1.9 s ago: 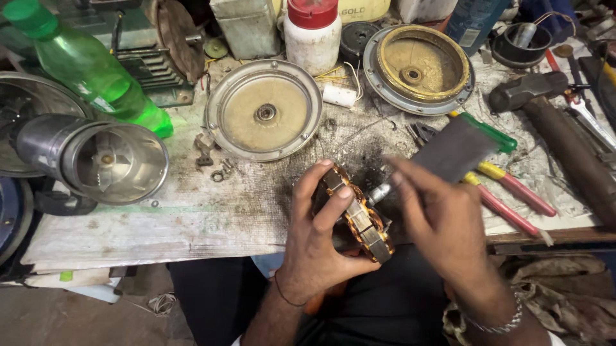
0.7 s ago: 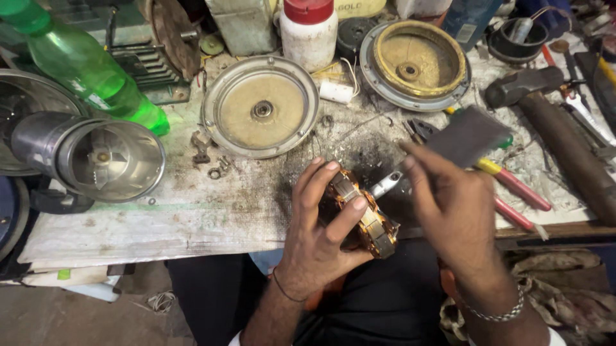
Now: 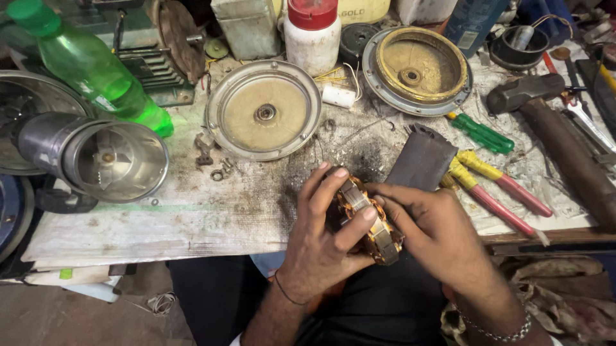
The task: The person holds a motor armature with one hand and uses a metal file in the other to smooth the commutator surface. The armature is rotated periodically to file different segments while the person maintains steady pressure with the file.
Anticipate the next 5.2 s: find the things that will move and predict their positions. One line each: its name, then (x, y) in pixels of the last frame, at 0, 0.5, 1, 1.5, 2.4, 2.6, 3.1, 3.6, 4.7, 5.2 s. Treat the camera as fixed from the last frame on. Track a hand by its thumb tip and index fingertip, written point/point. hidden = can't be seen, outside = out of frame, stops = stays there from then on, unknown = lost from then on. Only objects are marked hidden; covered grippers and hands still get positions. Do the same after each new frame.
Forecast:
copper-wound motor armature: (369, 219) (369, 219) (364, 213) (351, 217) (347, 203) (349, 203) (349, 210) (357, 214) stops
dark gray sandpaper sheet: (419, 166) (423, 164) (459, 151) (431, 162) (424, 159) (414, 165) (460, 155) (456, 156) (426, 168) (473, 155)
left hand: (394, 251)/(373, 211) (390, 250)/(374, 212) (391, 253)/(360, 197) (384, 264)/(332, 176) (381, 258)/(338, 173) (375, 251)/(338, 172) (382, 254)/(324, 172) (387, 258)/(348, 186) (389, 253)/(363, 202) (389, 252)/(360, 197)
right hand: (383, 200)/(371, 181) (387, 199)/(378, 181) (410, 174)/(405, 158) (390, 189)/(380, 172) (385, 183)/(376, 162) (377, 190)/(367, 167) (408, 169)/(403, 145) (403, 176)/(399, 157) (394, 199)/(377, 176) (418, 174)/(415, 155)

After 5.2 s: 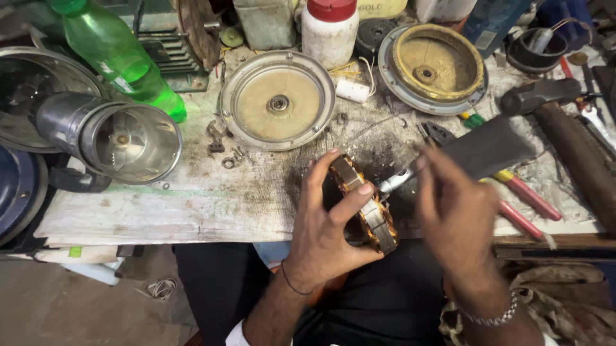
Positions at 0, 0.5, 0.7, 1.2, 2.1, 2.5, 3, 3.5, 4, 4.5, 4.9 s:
copper-wound motor armature: (365, 204) (363, 205) (364, 207) (369, 212) (354, 205) (353, 203) (351, 202) (352, 202) (360, 205) stops
dark gray sandpaper sheet: (479, 152) (459, 149) (429, 163) (422, 166) (473, 155) (419, 159) (412, 158) (437, 155) (442, 153) (449, 154) (431, 163)
left hand: (389, 244)/(365, 186) (387, 244)/(363, 187) (391, 243)/(367, 189) (394, 243)/(378, 202) (386, 251)/(338, 170) (384, 245)/(329, 155) (380, 245)/(326, 156) (383, 242)/(329, 157) (390, 245)/(337, 163) stops
right hand: (423, 168)/(420, 150) (411, 171)/(403, 161) (391, 193)/(378, 173) (388, 204)/(375, 187) (417, 163)/(415, 142) (372, 188)/(363, 167) (373, 191)/(362, 171) (395, 168)/(389, 149) (393, 174)/(383, 160) (400, 173)/(394, 155) (384, 189)/(376, 165)

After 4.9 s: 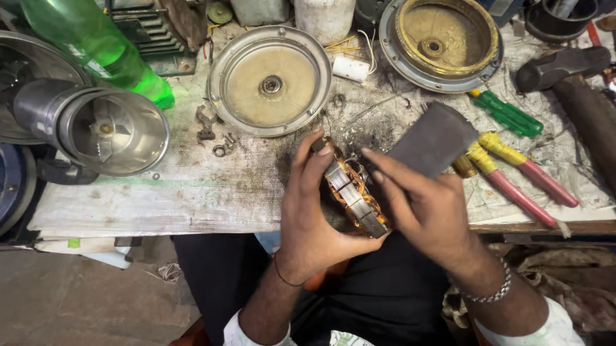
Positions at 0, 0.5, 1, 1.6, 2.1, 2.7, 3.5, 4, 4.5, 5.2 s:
copper-wound motor armature: (352, 190) (398, 173) (395, 179) (395, 185) (392, 186) (407, 196) (402, 196) (383, 185) stops
dark gray sandpaper sheet: (430, 144) (480, 121) (501, 118) (499, 126) (506, 120) (495, 137) (482, 140) (507, 127) (515, 119) (444, 141)
left hand: (382, 230)/(327, 149) (417, 215)/(372, 120) (420, 220)/(372, 135) (420, 224)/(375, 145) (422, 224)/(368, 145) (427, 238)/(412, 172) (422, 242)/(405, 169) (417, 224)/(358, 140) (412, 233)/(351, 132) (412, 225)/(361, 136)
right hand: (380, 173)/(370, 148) (421, 143)/(418, 119) (440, 135)/(437, 114) (441, 146)/(436, 123) (444, 141)/(439, 122) (440, 169)/(432, 150) (428, 174)/(416, 153) (441, 147)/(437, 119) (445, 140)/(443, 116) (398, 175)/(387, 153)

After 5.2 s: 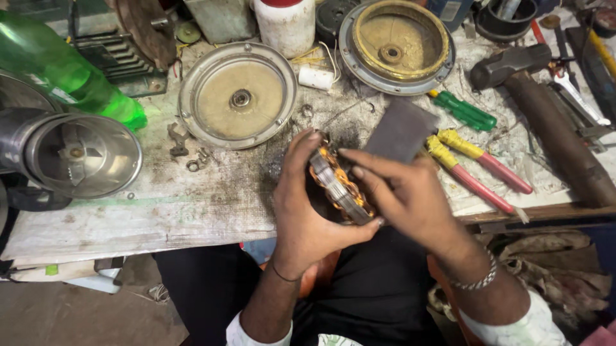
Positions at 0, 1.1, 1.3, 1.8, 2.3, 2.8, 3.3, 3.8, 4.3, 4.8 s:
dark gray sandpaper sheet: (398, 136) (423, 123) (414, 134) (447, 126) (464, 115) (440, 121) (413, 130) (410, 137) (428, 129) (449, 119)
left hand: (375, 218)/(314, 136) (378, 217)/(332, 152) (382, 220)/(325, 151) (378, 224)/(320, 135) (377, 220)/(316, 131) (385, 226)/(326, 144) (387, 223)/(333, 145) (378, 216)/(318, 142) (371, 221)/(311, 134) (369, 221)/(310, 137)
right hand: (359, 172)/(348, 152) (379, 158)/(370, 134) (372, 170)/(361, 148) (398, 145)/(390, 118) (406, 132)/(403, 109) (395, 147)/(385, 132) (374, 163)/(365, 147) (370, 170)/(358, 146) (381, 151)/(372, 129) (394, 144)/(388, 120)

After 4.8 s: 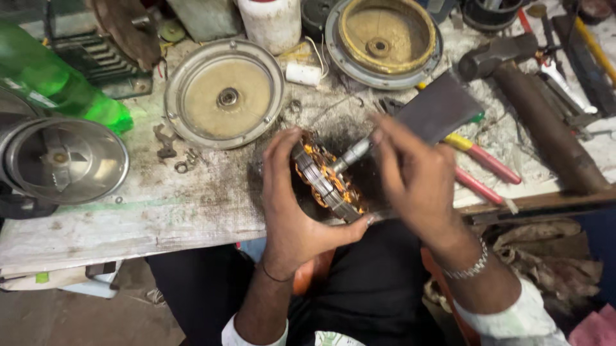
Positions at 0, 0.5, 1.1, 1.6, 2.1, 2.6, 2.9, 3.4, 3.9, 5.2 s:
copper-wound motor armature: (328, 178) (340, 177) (339, 182) (339, 178) (340, 174) (334, 178) (339, 179) (341, 185) (342, 181) (342, 180)
dark gray sandpaper sheet: (436, 111) (447, 102) (434, 119) (440, 111) (433, 106) (415, 116) (453, 107) (431, 117) (423, 117) (408, 131)
left hand: (360, 215)/(296, 133) (377, 219)/(325, 144) (374, 222)/(300, 140) (373, 216)/(302, 131) (376, 210)/(316, 134) (374, 215)/(304, 132) (375, 218)/(306, 130) (376, 226)/(309, 134) (376, 222)/(307, 133) (382, 216)/(319, 141)
right hand: (383, 137)/(376, 114) (391, 128)/(386, 110) (385, 139)/(378, 116) (391, 128)/(387, 107) (391, 135)/(385, 112) (377, 154)/(364, 135) (397, 128)/(393, 103) (383, 147)/(376, 125) (380, 155)/(371, 135) (372, 168)/(362, 147)

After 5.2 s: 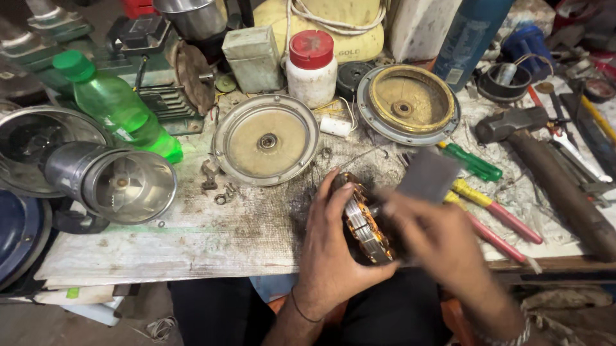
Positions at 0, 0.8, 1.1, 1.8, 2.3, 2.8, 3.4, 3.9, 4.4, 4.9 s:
dark gray sandpaper sheet: (425, 181) (417, 187) (417, 187) (460, 180) (476, 168) (479, 178) (467, 168) (430, 162) (430, 162) (437, 170)
left hand: (400, 258)/(347, 184) (398, 258)/(345, 187) (399, 256)/(340, 184) (394, 266)/(334, 178) (394, 260)/(337, 182) (390, 257)/(329, 179) (391, 256)/(325, 176) stops
right hand: (391, 212)/(382, 192) (383, 221)/(373, 197) (381, 216)/(377, 198) (415, 198)/(408, 169) (421, 188)/(421, 163) (418, 193)/(419, 161) (433, 192)/(524, 140) (418, 191)/(477, 133) (424, 186)/(449, 161) (464, 184)/(472, 164)

